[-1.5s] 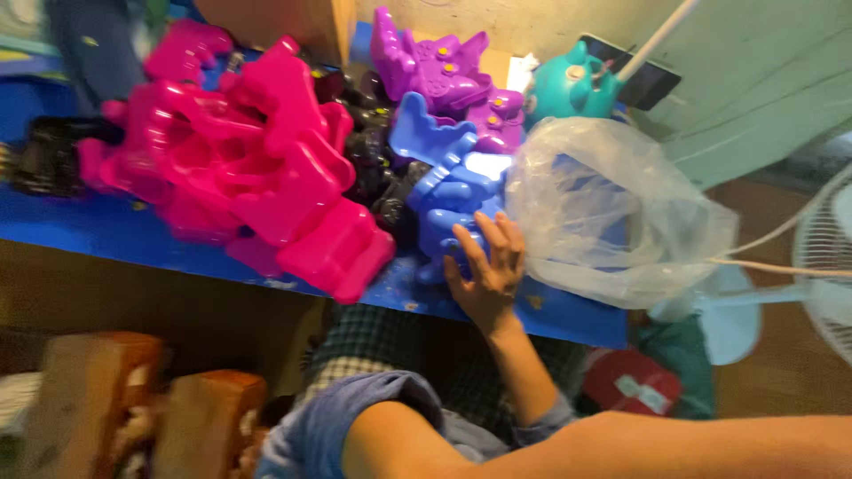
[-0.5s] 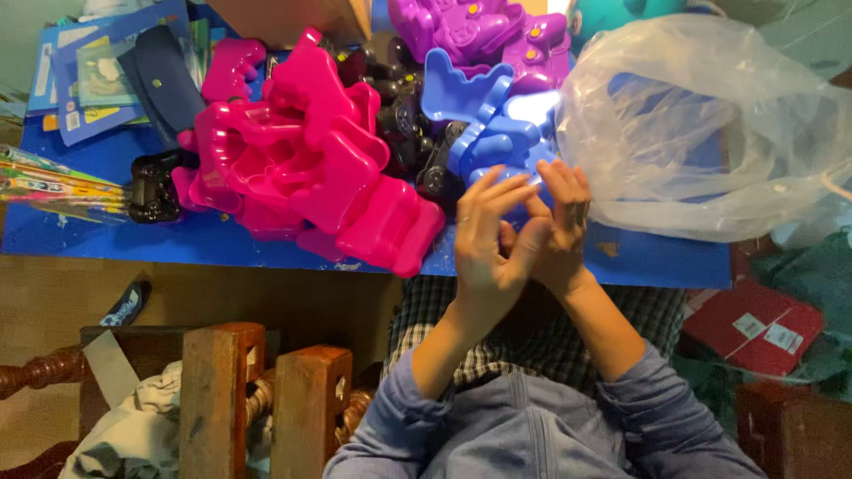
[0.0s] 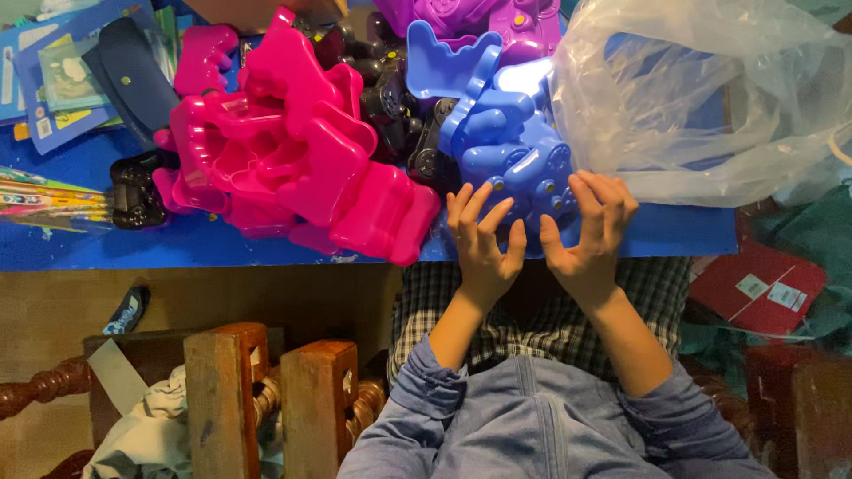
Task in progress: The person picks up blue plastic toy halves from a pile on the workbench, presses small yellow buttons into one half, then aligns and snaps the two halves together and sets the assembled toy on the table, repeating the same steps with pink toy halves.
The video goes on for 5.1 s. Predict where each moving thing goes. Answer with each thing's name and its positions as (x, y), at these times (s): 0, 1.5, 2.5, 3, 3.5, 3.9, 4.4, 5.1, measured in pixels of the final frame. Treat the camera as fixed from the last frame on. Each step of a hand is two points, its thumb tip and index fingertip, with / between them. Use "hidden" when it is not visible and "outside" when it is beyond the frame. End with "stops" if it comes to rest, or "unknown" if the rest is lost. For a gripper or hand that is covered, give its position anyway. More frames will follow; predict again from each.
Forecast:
blue controller top half with yellow buttons: (543, 182) (543, 182) (543, 182) (543, 182) (529, 195) (538, 200) (518, 205) (532, 207)
plain blue controller bottom half: (470, 94) (470, 94) (470, 94) (470, 94) (470, 94) (470, 94) (450, 100) (470, 175)
left hand: (521, 218)/(507, 195) (405, 236)/(380, 212) (356, 280)/(324, 254) (417, 239)/(391, 208) (487, 209)/(478, 182) (472, 206)/(472, 183) (442, 136)/(429, 105) (427, 194)/(414, 176)
right hand: (538, 211)/(569, 171) (511, 215)/(548, 171) (509, 211)/(544, 171) (515, 218)/(550, 173) (565, 218)/(539, 175) (534, 230)/(548, 179) (523, 240)/(527, 196) (554, 237)/(532, 191)

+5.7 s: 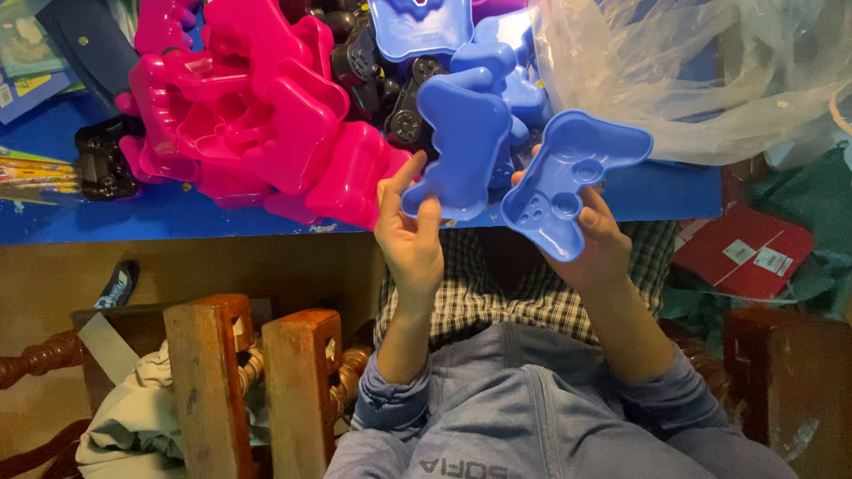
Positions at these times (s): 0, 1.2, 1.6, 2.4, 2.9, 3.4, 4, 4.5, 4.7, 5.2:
blue controller top half with yellow buttons: (566, 177) (564, 172) (566, 169) (559, 172) (571, 162) (586, 162) (508, 172) (504, 126) (497, 119) (483, 124)
plain blue controller bottom half: (462, 146) (476, 162) (474, 166) (479, 169) (474, 157) (475, 157) (448, 146) (426, 120) (419, 115) (411, 125)
left hand: (432, 195)/(420, 156) (465, 203)/(447, 159) (466, 203)/(450, 159) (498, 228)/(481, 176) (410, 184)/(472, 170) (410, 189)/(466, 172) (460, 192)/(464, 168) (437, 164)/(443, 141) (432, 156)/(438, 131) (425, 157)/(430, 132)
right hand: (589, 212)/(551, 148) (602, 190)/(535, 171) (610, 182)/(533, 159) (608, 179)/(532, 177) (609, 178)/(539, 174) (614, 186)/(549, 163) (519, 206)/(533, 145) (526, 164)/(573, 84) (543, 137)/(551, 81) (534, 134)/(525, 99)

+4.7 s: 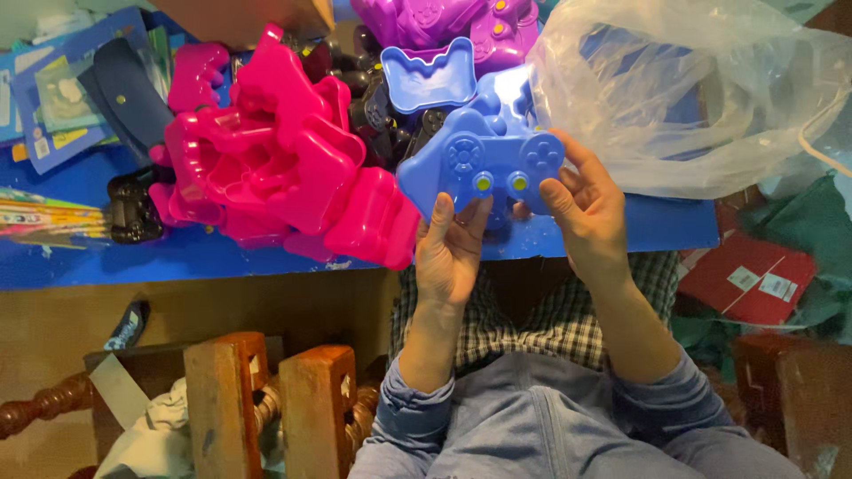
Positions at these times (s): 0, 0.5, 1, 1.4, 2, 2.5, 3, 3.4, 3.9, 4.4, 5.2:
blue controller top half with yellow buttons: (501, 165) (487, 168) (498, 182) (493, 186) (457, 167) (469, 167) (471, 166) stops
plain blue controller bottom half: (429, 164) (421, 173) (426, 169) (431, 173) (402, 162) (413, 165) stops
blue and black craft knife: hidden hidden hidden hidden hidden (577, 184) (556, 191) (531, 198) (531, 204) (541, 219) (542, 220)
left hand: (441, 201)/(446, 177) (434, 201)/(438, 178) (440, 207)/(442, 186) (435, 207)/(448, 189) (428, 192)/(427, 173) (431, 187)/(454, 176) (461, 187)/(453, 167) (464, 187)/(455, 168) stops
right hand: (545, 183)/(550, 132) (536, 180)/(526, 147) (540, 188)/(538, 147) (540, 186)/(536, 147) (539, 216)/(541, 199) (580, 198)/(588, 183) (570, 186)/(574, 183) (525, 201)/(525, 185) (512, 202)/(517, 186) (508, 205)/(511, 197) (506, 206)/(509, 196)

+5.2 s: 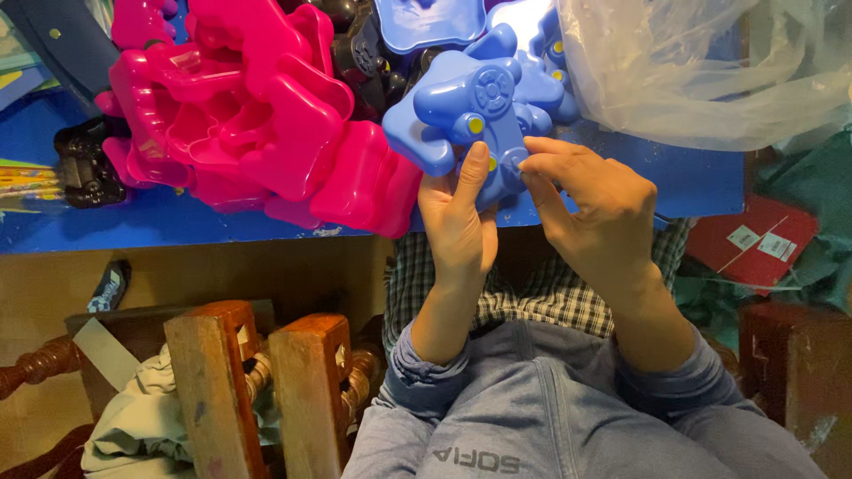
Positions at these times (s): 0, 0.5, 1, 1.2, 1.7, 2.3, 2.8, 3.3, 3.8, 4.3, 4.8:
blue and black craft knife: (564, 192) (566, 189) (564, 191) (562, 187) (562, 191) (565, 190) (558, 161) (578, 147) (676, 144) (674, 142) (667, 140)
left hand: (476, 152)/(470, 127) (473, 150)/(467, 127) (469, 149)/(464, 126) (467, 150)/(463, 126) (464, 150)/(461, 125) (465, 154)/(461, 131) (476, 159)/(471, 136) (457, 150)/(460, 127) (462, 150)/(460, 126) stops
right hand: (523, 173)/(529, 162) (523, 167)/(527, 154) (521, 170)/(523, 159) (521, 167)/(525, 156) (520, 169)/(522, 158) (520, 169)/(523, 159) (508, 177)/(532, 125) (554, 137)/(563, 126) (525, 162)/(526, 157) (527, 164)/(524, 160) (525, 165)/(521, 162)

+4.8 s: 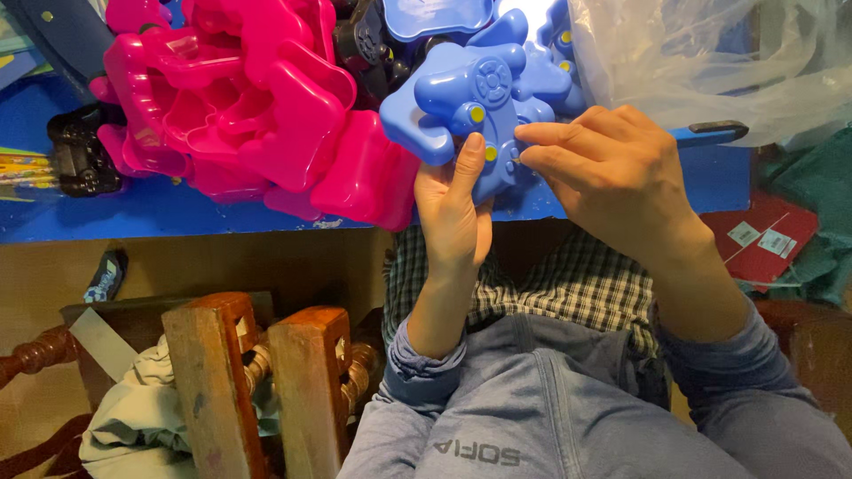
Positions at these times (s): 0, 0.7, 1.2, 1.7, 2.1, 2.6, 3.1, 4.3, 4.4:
blue and black craft knife: (686, 134) (686, 138) (684, 133) (685, 139) (672, 208) (675, 192) (673, 195) (648, 139) (648, 139)
right hand: (537, 159)/(533, 157) (541, 159)/(538, 160) (549, 163)/(539, 158) (538, 159)/(541, 156) (526, 155)/(533, 147) (526, 156)/(530, 152) (525, 158)/(527, 154) (551, 151)/(547, 143) (550, 150)/(547, 139)

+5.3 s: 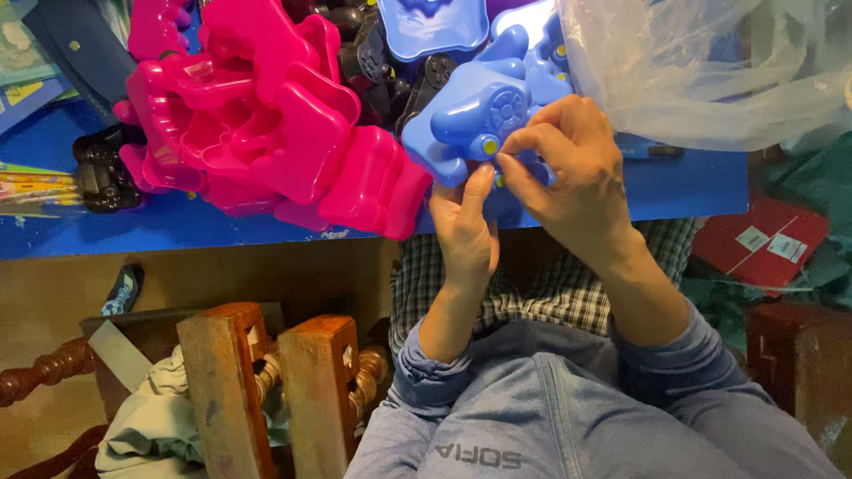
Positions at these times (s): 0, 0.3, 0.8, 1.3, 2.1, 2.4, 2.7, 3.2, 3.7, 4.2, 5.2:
blue controller top half with yellow buttons: (501, 130) (489, 137) (494, 133) (525, 142) (597, 125) (532, 169) (497, 207) (531, 183) (505, 177) (500, 155) (522, 142)
plain blue controller bottom half: (438, 130) (432, 138) (437, 120) (467, 121) (521, 160) (461, 150) (439, 137) (452, 141) (469, 150) (463, 152) (492, 141)
left hand: (483, 168)/(476, 143) (468, 164)/(466, 135) (489, 168)/(491, 159) (494, 188)/(498, 165) (466, 245)/(487, 160) (471, 218)/(436, 125) (458, 177)/(430, 118) (445, 170)/(466, 140) (452, 172)/(485, 137) (492, 182)/(459, 117) (492, 182)/(470, 124)
right hand: (509, 161)/(519, 156) (622, 136)/(615, 160) (514, 165)/(523, 157) (505, 175)/(541, 94) (542, 165)/(596, 73) (507, 193)/(562, 106) (493, 223)/(497, 154) (514, 188)/(528, 143) (518, 172)/(507, 137) (527, 181)/(536, 118) (508, 186)/(539, 107)

